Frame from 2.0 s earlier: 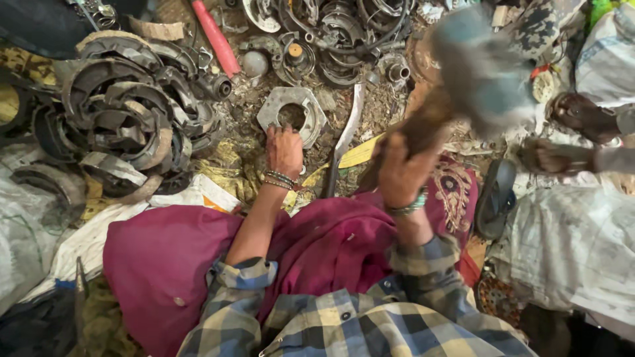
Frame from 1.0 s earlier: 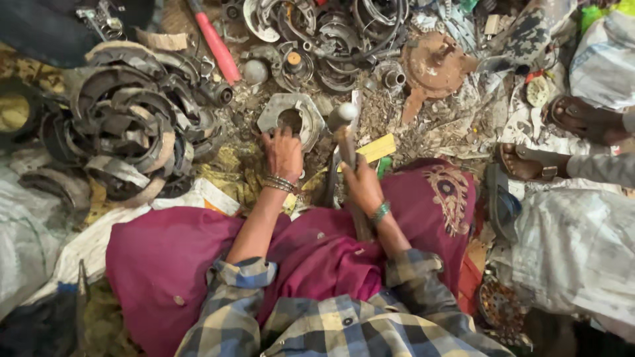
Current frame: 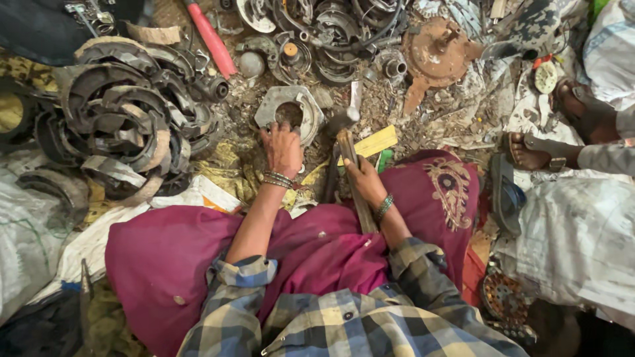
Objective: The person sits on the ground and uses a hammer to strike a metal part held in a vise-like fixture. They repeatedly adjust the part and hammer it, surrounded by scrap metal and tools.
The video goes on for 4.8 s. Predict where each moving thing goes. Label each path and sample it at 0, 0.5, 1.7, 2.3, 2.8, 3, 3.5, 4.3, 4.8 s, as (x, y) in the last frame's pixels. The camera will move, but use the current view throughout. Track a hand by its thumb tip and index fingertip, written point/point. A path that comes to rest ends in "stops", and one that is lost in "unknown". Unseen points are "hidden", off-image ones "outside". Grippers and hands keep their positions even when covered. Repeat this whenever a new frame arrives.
wooden-handled hammer: (347, 147) (344, 151) (333, 140) (410, 120) (451, 119) (427, 129) (455, 113) (493, 120) (359, 141)
right hand: (345, 161)/(347, 159) (341, 162)/(347, 162) (331, 165)/(344, 156) (375, 149)/(394, 137) (409, 160)/(426, 136) (383, 162)/(412, 144) (417, 155)/(428, 136) (439, 168)/(468, 143) (359, 172)/(364, 166)

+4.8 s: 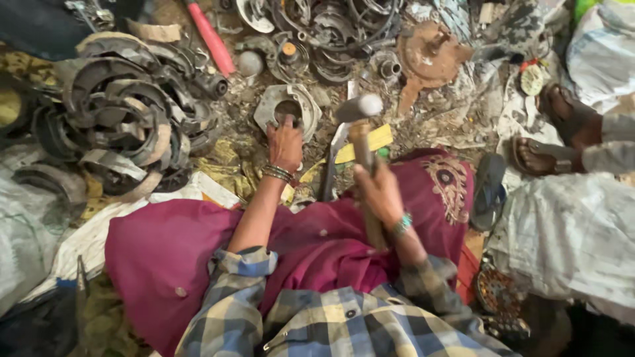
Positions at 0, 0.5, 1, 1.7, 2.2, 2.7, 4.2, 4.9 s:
wooden-handled hammer: (360, 139) (357, 140) (510, 114) (488, 124) (364, 138) (346, 151) (366, 149) (389, 143)
right hand: (360, 169)/(365, 164) (347, 157)/(360, 140) (444, 154)/(463, 136) (426, 167)/(429, 154) (364, 168)/(367, 161) (352, 177)/(364, 165) (357, 166)/(368, 158) (365, 164)/(375, 153)

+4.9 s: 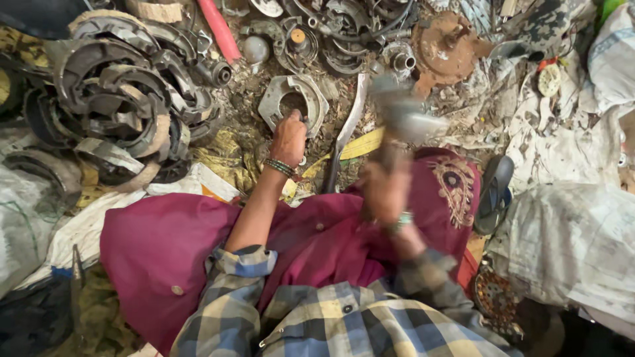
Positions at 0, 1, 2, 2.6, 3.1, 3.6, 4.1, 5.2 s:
wooden-handled hammer: (395, 141) (342, 138) (362, 123) (477, 105) (392, 111) (349, 129) (510, 110) (392, 150)
curved metal brake shoe: (313, 100) (309, 103) (313, 110) (316, 111) (306, 110) (314, 114) (313, 112) (281, 103)
left hand: (299, 126)/(299, 126) (295, 130)/(293, 130) (299, 131)/(301, 129) (299, 131)/(299, 132) (295, 132)/(297, 133) (294, 136)/(294, 136) (296, 130)/(296, 133) (279, 114)/(279, 113)
right hand: (369, 162)/(379, 150) (342, 161)/(351, 155) (355, 144)/(372, 133) (414, 142)/(430, 127) (385, 151)/(388, 143) (354, 151)/(365, 142) (430, 139)/(441, 126) (384, 146)/(381, 147)

